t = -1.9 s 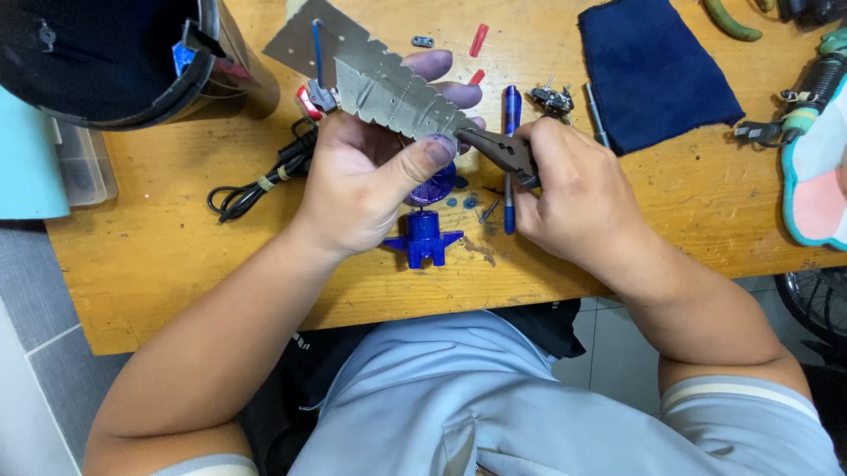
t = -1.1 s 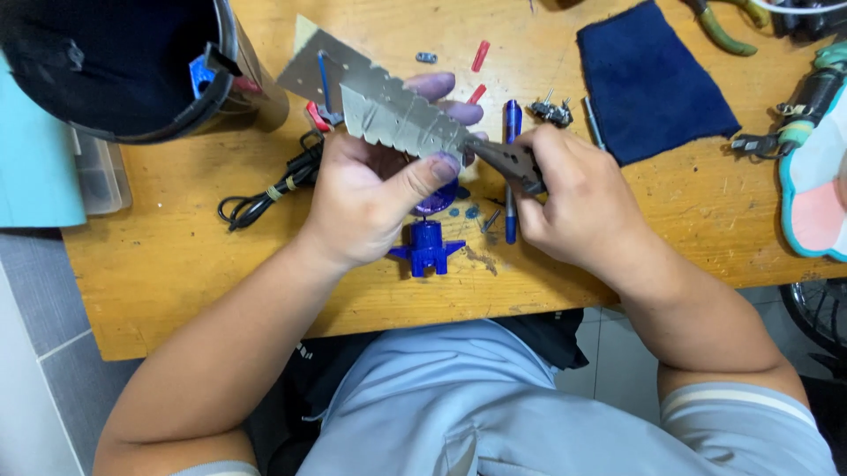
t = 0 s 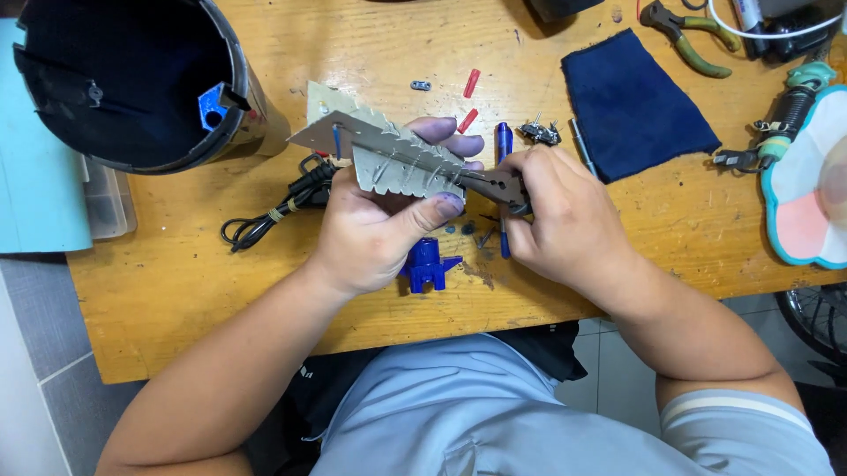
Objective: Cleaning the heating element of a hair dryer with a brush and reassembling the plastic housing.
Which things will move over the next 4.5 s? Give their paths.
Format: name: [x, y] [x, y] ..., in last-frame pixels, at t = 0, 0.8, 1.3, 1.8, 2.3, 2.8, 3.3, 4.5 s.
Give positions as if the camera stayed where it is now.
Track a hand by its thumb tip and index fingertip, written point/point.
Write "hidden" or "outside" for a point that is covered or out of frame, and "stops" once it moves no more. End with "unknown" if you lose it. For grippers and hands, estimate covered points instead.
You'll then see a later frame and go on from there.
gray mica heating element with wires: [377, 148] [397, 162] [399, 165] [396, 160] [392, 166] [382, 156] [370, 146] [373, 121]
left hand: [456, 202]/[446, 126] [469, 217]/[462, 145] [473, 218]/[463, 148] [470, 214]/[461, 141] [470, 220]/[461, 144] [462, 212]/[449, 132] [453, 202]/[441, 121] [425, 163]/[421, 99]

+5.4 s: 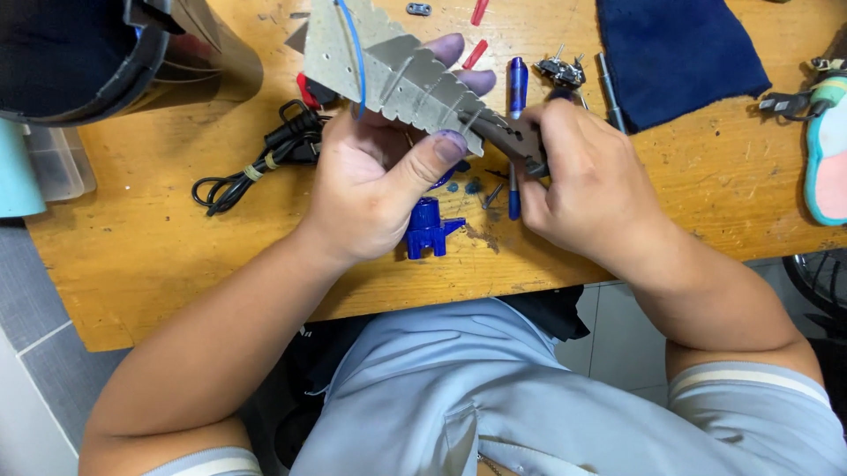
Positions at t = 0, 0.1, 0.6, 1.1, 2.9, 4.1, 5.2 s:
gray mica heating element with wires: [390, 73] [386, 68] [389, 70] [379, 33] [416, 49] [404, 78] [472, 101]
yellow and black long-nose pliers: [519, 139] [518, 137] [532, 142] [716, 52] hidden [719, 43] [719, 43]
black-handled brush with pink bristles: hidden hidden hidden [573, 156] [573, 156] [573, 156] [614, 136]
left hand: [460, 140]/[448, 56] [456, 135]/[444, 50] [451, 126]/[449, 48] [396, 72]/[427, 39] [414, 82]/[447, 94] [451, 136]/[417, 40] [471, 153]/[463, 60]
right hand: [542, 167]/[531, 127] [536, 170]/[523, 117] [542, 168]/[531, 119] [676, 96]/[717, 14] outside [578, 124]/[603, 100] [591, 131]/[573, 98]

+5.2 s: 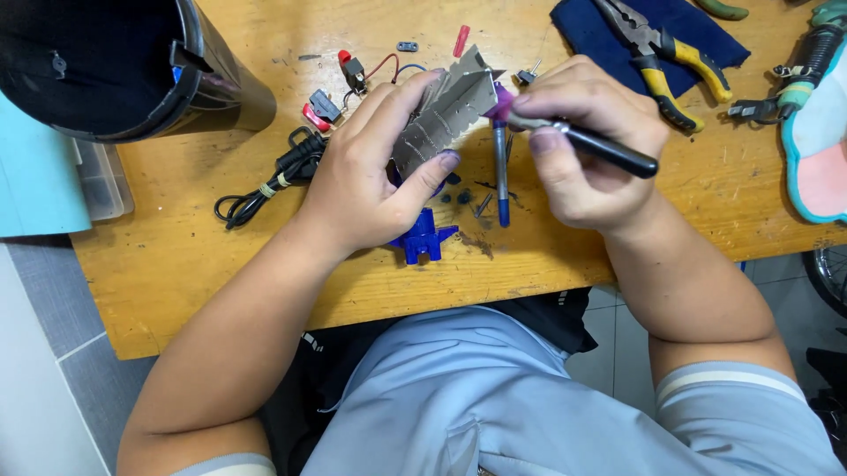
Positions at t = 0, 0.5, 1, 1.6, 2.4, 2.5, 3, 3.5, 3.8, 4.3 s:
gray mica heating element with wires: [446, 111] [438, 109] [436, 112] [420, 92] [412, 92] [407, 85] [402, 91] [362, 72] [370, 74] [381, 80]
black-handled brush with pink bristles: [569, 132] [541, 144] [548, 130] [532, 117] [498, 181] [531, 146] [497, 167] [492, 193] [482, 176] [493, 158]
left hand: [449, 157]/[435, 77] [447, 156]/[436, 72] [447, 162]/[440, 84] [434, 144]/[441, 112] [428, 133]/[421, 139] [423, 129]/[419, 138] [418, 134]/[420, 96] [417, 122]/[385, 85] [385, 108]/[397, 53] [420, 128]/[402, 50]
right hand: [546, 128]/[531, 102] [521, 141]/[526, 118] [519, 119]/[524, 97] [508, 130]/[508, 109] [475, 182]/[475, 159] [505, 159]/[500, 137] [478, 177]/[471, 160] [475, 202]/[470, 184] [462, 180]/[461, 170] [472, 159]/[474, 140]

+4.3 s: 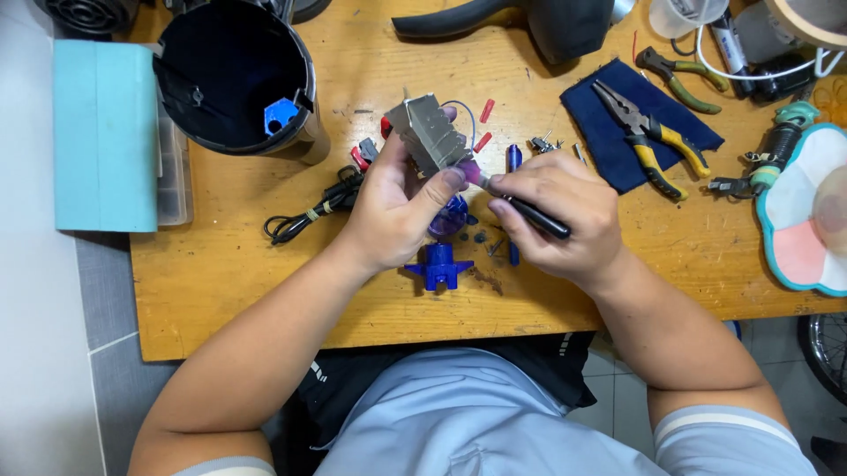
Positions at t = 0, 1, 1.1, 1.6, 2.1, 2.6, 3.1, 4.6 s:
gray mica heating element with wires: [429, 134] [450, 171] [449, 175] [448, 175] [451, 177] [460, 174] [467, 185] [468, 209]
black-handled brush with pink bristles: [513, 201] [544, 193] [533, 205] [557, 188] [556, 197] [545, 225] [582, 168] [561, 166]
left hand: [457, 172]/[447, 113] [484, 200]/[470, 138] [482, 203]/[470, 142] [484, 205]/[468, 145] [490, 206]/[474, 146] [453, 191]/[471, 138] [457, 186]/[479, 142] [448, 204]/[490, 167]
right hand: [497, 200]/[500, 185] [522, 196]/[519, 182] [518, 203]/[515, 189] [535, 197]/[526, 186] [536, 193]/[533, 187] [540, 222]/[541, 211] [566, 177]/[563, 159] [553, 150]/[544, 147]

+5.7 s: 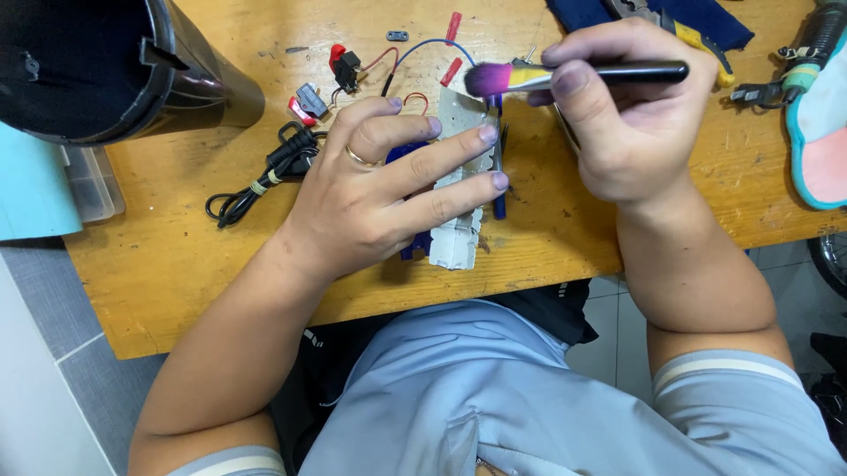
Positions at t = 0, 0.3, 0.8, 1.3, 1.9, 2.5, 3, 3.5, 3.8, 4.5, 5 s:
gray mica heating element with wires: [463, 178] [427, 161] [376, 108] [385, 115] [396, 124] [396, 123] [388, 115] [382, 111] [389, 104] [387, 101] [385, 96]
black-handled brush with pink bristles: [576, 75] [588, 83] [531, 116] [530, 118] [549, 127] [549, 106] [544, 99] [540, 129] [532, 142] [575, 92] [553, 93]
left hand: [450, 176]/[496, 175] [439, 157]/[442, 118] [423, 129]/[374, 82] [430, 134]/[388, 86] [437, 147]/[401, 94] [447, 142]/[404, 95] [437, 136]/[391, 89] [414, 141]/[357, 44] [429, 137]/[396, 48] [419, 130]/[387, 50] [417, 123]/[391, 57]
right hand: [549, 75]/[540, 64] [569, 86]/[555, 69] [506, 116]/[515, 89] [511, 114]/[514, 96] [525, 126]/[524, 104] [524, 98]/[520, 93] [527, 88]/[524, 87] [516, 137]/[518, 110] [515, 141]/[513, 122] [548, 96]/[543, 84] [530, 92]/[526, 81]

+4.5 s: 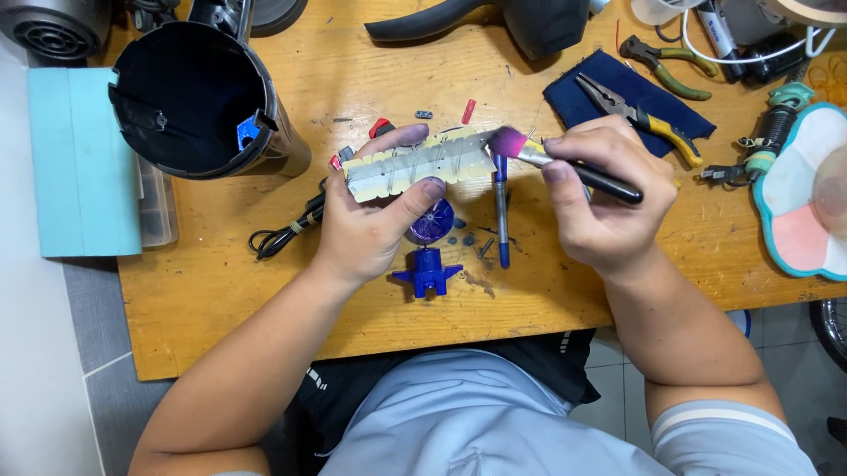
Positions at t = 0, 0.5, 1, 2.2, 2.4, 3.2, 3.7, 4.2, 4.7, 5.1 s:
gray mica heating element with wires: [418, 164] [417, 160] [416, 164] [411, 163] [426, 160] [436, 181] [442, 181] [441, 171] [433, 157] [417, 162]
black-handled brush with pink bristles: [565, 165] [548, 165] [562, 165] [527, 188] [545, 183] [533, 195] [539, 194] [534, 209] [526, 206] [514, 186]
left hand: [442, 187]/[421, 128] [441, 182]/[423, 132] [441, 184]/[420, 130] [417, 174]/[418, 115] [433, 192]/[426, 122] [445, 202]/[436, 152] [458, 205]/[437, 154] [441, 183]/[433, 145] [426, 168]/[423, 130] [433, 176]/[409, 131]
right hand: [544, 167]/[541, 158] [530, 163]/[527, 155] [547, 153]/[540, 160] [511, 188]/[509, 170] [536, 177]/[529, 167] [521, 190]/[513, 182] [517, 199]/[510, 186] [512, 210]/[505, 196] [507, 205]/[503, 191] [501, 190]/[505, 167]

